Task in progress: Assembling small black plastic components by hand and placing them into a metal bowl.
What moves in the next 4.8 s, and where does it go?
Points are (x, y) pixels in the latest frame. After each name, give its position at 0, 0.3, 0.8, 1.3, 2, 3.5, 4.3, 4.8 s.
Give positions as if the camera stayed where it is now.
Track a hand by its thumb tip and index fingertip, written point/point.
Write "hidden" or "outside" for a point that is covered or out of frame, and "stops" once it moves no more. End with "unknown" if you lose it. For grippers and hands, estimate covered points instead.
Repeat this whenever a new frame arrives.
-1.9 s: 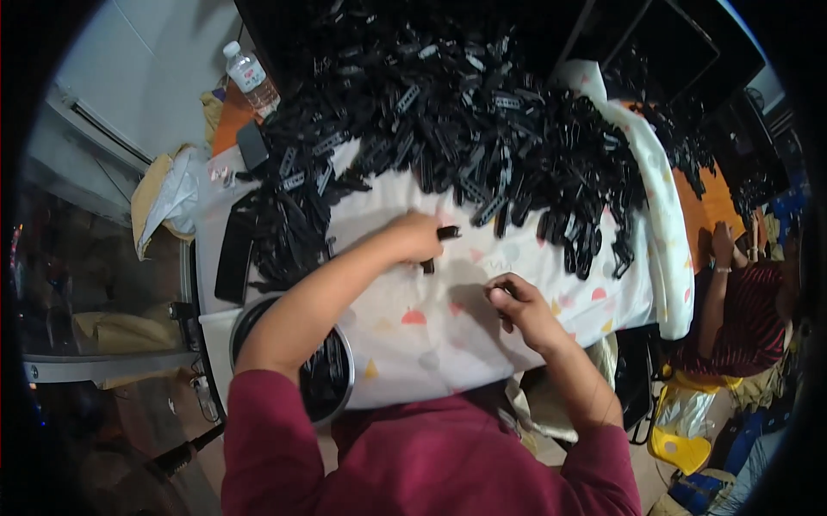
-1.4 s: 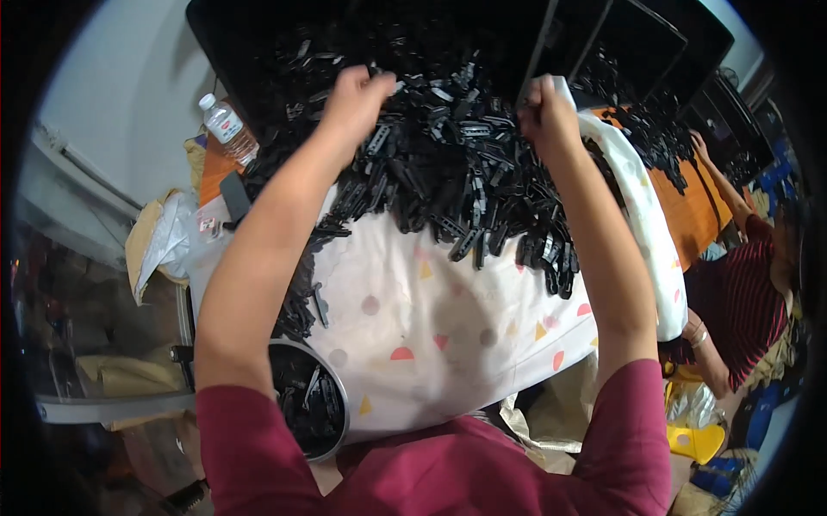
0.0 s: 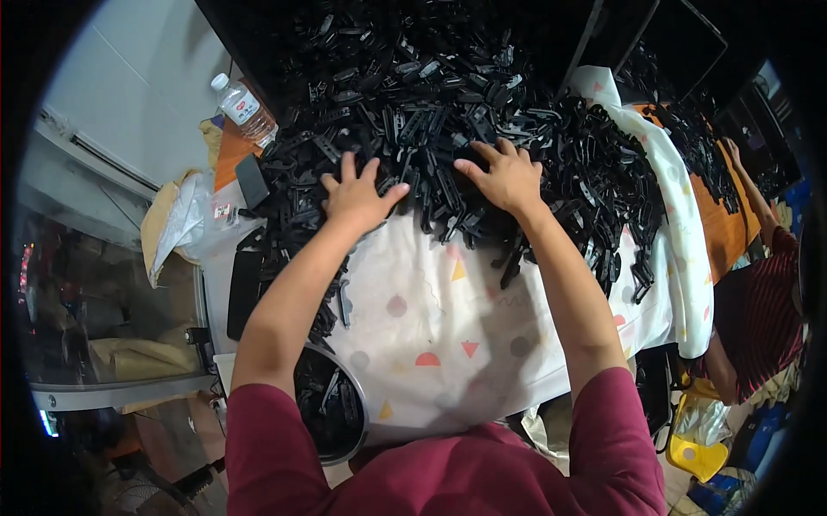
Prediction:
heap of black plastic parts: (426, 168) (437, 215) (471, 240) (476, 255) (467, 305) (497, 347) stops
black plastic clip assembly: hidden hidden hidden hidden hidden (486, 401) (496, 323) (492, 379)
black perforated plastic strip: hidden hidden hidden hidden hidden hidden (514, 344) (512, 374)
short black plastic clip: hidden hidden hidden hidden hidden hidden (562, 357) (518, 381)
left hand: (403, 188)/(372, 157) (433, 258)/(405, 219) (446, 145)/(419, 114) (460, 188)/(444, 157) (445, 264)/(446, 237) (481, 418)/(487, 392) (529, 349)/(503, 330) (515, 408)/(493, 372)
right hand: (460, 166)/(479, 145) (457, 242)/(468, 215) (559, 238)/(572, 220) (540, 193)/(543, 178) (536, 243)/(534, 221) (489, 407)/(506, 377) (570, 361)/(572, 326) (516, 390)/(534, 380)

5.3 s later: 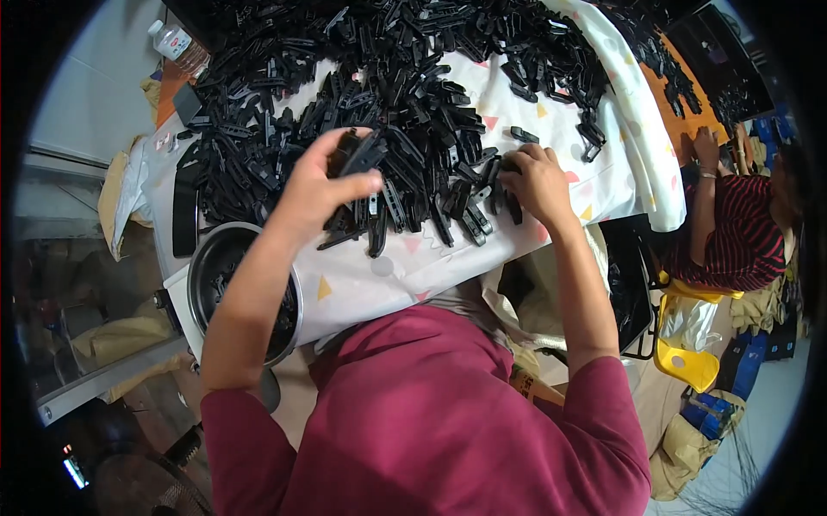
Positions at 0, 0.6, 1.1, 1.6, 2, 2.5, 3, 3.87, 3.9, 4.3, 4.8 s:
black plastic clip assembly: (346, 148) (401, 140) (327, 134) (362, 173) (386, 217) (272, 289) hidden hidden hidden hidden hidden
short black plastic clip: (509, 166) (478, 188) (450, 193) (408, 203) (412, 200) (272, 277) hidden hidden hidden hidden hidden
black perforated plastic strip: hidden hidden (338, 182) (399, 191) (415, 192) (284, 266) hidden hidden hidden hidden hidden
short black plastic clip: (523, 134) (523, 134) (523, 134) (523, 134) (523, 134) (520, 134) (442, 139) (394, 251) (398, 249) (365, 229) (309, 195)
short black plastic clip: hidden hidden hidden hidden hidden (506, 207) (506, 207) (506, 207) (506, 207) (506, 199) (400, 198)
left hand: (382, 186)/(372, 146) (397, 149)/(399, 134) (370, 148)/(359, 146) (391, 181)/(398, 172) (408, 239)/(403, 192) (280, 297)/(272, 262) (370, 208)/(347, 204) (394, 265)/(393, 236) (395, 262)/(395, 233) (360, 190)/(360, 190) (376, 194)/(360, 177)
right hand: (507, 175)/(510, 154) (498, 187)/(491, 173) (418, 192)/(427, 191) (431, 202)/(429, 180) (423, 221)/(426, 189) (506, 149)/(513, 122) (456, 151)/(460, 141) (412, 263)/(409, 223) (413, 262)/(414, 213) (514, 209)/(523, 199) (417, 213)/(412, 182)

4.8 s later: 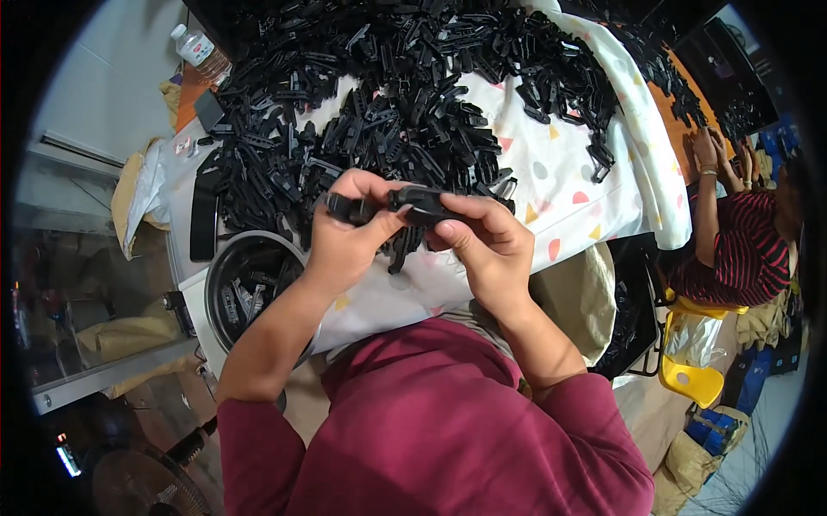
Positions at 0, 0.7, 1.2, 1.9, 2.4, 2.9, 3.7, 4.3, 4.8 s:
short black plastic clip: (346, 208) (330, 191) (364, 162) (406, 130) (431, 190) (268, 289) hidden hidden hidden
short black plastic clip: (429, 215) (383, 201) hidden hidden hidden hidden hidden hidden hidden
black perforated plastic strip: (416, 197) (377, 195) hidden hidden hidden hidden hidden hidden hidden
short black plastic clip: hidden hidden (506, 214) (469, 187) (466, 181) (279, 279) hidden hidden hidden
black perforated plastic strip: hidden hidden hidden (443, 147) (458, 173) (279, 276) hidden hidden hidden
black perforated plastic strip: hidden hidden hidden hidden hidden hidden (413, 253) (427, 265) (398, 278)
short black plastic clip: hidden hidden hidden hidden hidden (489, 243) (450, 261) (431, 276) (401, 279)
left hand: (403, 210)/(388, 193) (371, 192)/(371, 172) (414, 166)/(424, 161) (446, 148)/(440, 146) (459, 213)/(445, 177) (279, 298)/(269, 273) (400, 256)/(401, 248) (421, 278)/(420, 252) (406, 282)/(392, 260)
right hand: (441, 230)/(438, 201) (472, 220)/(475, 205) (526, 224)/(520, 211) (488, 193)/(494, 180) (481, 189)/(486, 164) (488, 253)/(499, 232) (468, 255)/(467, 243) (449, 278)/(452, 270) (440, 276)/(448, 233)

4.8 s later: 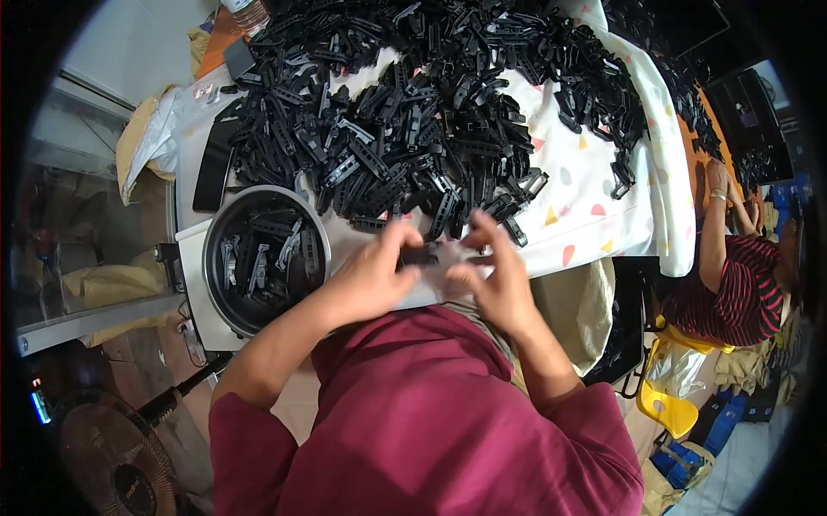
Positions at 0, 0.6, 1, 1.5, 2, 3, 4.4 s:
black perforated plastic strip: (416, 257) (383, 198) (397, 204) (415, 274) (408, 250) (390, 190) hidden
short black plastic clip: (419, 258) (383, 198) (397, 204) hidden hidden hidden hidden
black plastic clip assembly: hidden (416, 203) (439, 226) (444, 274) (433, 250) (405, 193) hidden
black plastic clip assembly: hidden hidden hidden hidden hidden (450, 204) (478, 223)
left hand: (424, 262)/(412, 237) (410, 209)/(407, 196) (429, 220)/(435, 213) (424, 297)/(423, 266) (378, 210)/(381, 197) (434, 210)/(431, 189) (453, 253)/(457, 208)
right hand: (458, 262)/(474, 220) (466, 228)/(465, 219) (461, 238)/(454, 220) (448, 286)/(455, 253) (419, 219)/(421, 204) (458, 199)/(456, 199) (468, 247)/(499, 194)

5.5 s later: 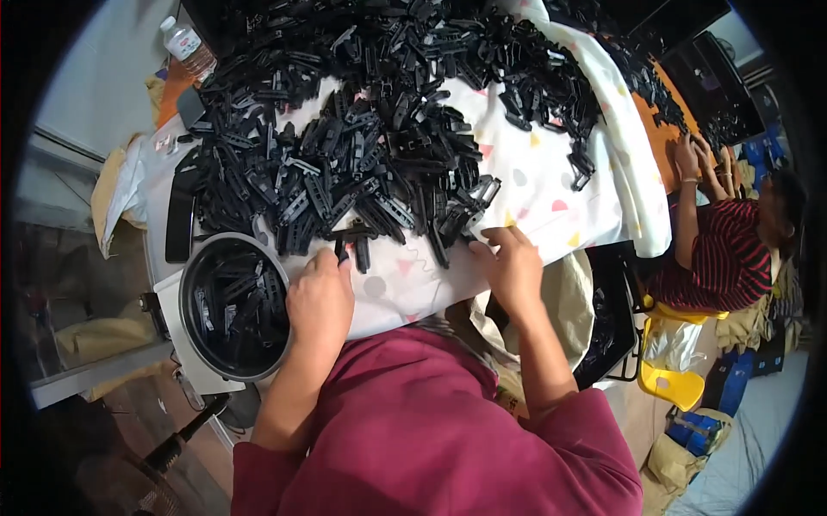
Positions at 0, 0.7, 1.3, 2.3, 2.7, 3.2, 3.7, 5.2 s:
black perforated plastic strip: (340, 248) (355, 241) (389, 252) (386, 258) (348, 247) (357, 265) (361, 314) (360, 230)
short black plastic clip: hidden hidden hidden (475, 215) (478, 218) (426, 266) (406, 283) (385, 222)
black perforated plastic strip: hidden hidden hidden hidden (366, 239) (409, 249) (401, 281) (385, 222)
left hand: (349, 265)/(333, 263) (343, 235)/(353, 232) (377, 242)/(386, 240) (372, 263)/(379, 241) (359, 248)/(351, 242) (402, 265)/(394, 252) (396, 301)/(387, 274) (401, 235)/(387, 211)
right hand: (471, 244)/(480, 233) (493, 210)/(488, 198) (470, 239)/(472, 213) (484, 249)/(492, 214) (478, 224)/(487, 214) (430, 282)/(434, 256) (419, 299)/(434, 287) (437, 258)/(432, 243)

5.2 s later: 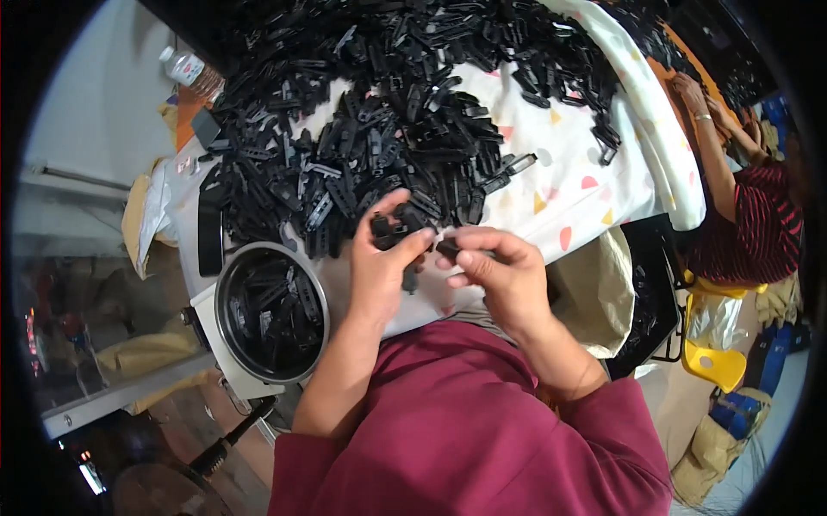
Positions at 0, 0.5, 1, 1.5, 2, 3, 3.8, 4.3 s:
black perforated plastic strip: (382, 230) (360, 263) (381, 301) (295, 324) hidden hidden hidden hidden
black perforated plastic strip: hidden (419, 230) (424, 250) (322, 302) hidden hidden hidden hidden
short black plastic clip: (450, 250) (430, 258) (431, 259) (322, 303) hidden hidden hidden hidden
black plastic clip assembly: hidden hidden hidden hidden (505, 188) (430, 275) (376, 207) (407, 228)
black perforated plastic strip: hidden hidden hidden hidden hidden hidden (410, 209) (453, 231)
short black plastic clip: hidden hidden hidden hidden hidden (470, 211) (492, 200) (460, 248)
left hand: (425, 230)/(408, 207) (393, 249)/(395, 226) (432, 287)/(407, 250) (321, 315)/(304, 290) (363, 226)/(358, 221) (421, 297)/(417, 263) (410, 205)/(402, 205) (449, 239)/(441, 233)
right hand: (463, 252)/(457, 237) (444, 276)/(451, 257) (436, 273)/(440, 243) (432, 281)/(433, 241) (497, 199)/(502, 178) (436, 287)/(442, 248) (492, 201)/(492, 176) (462, 255)/(480, 231)

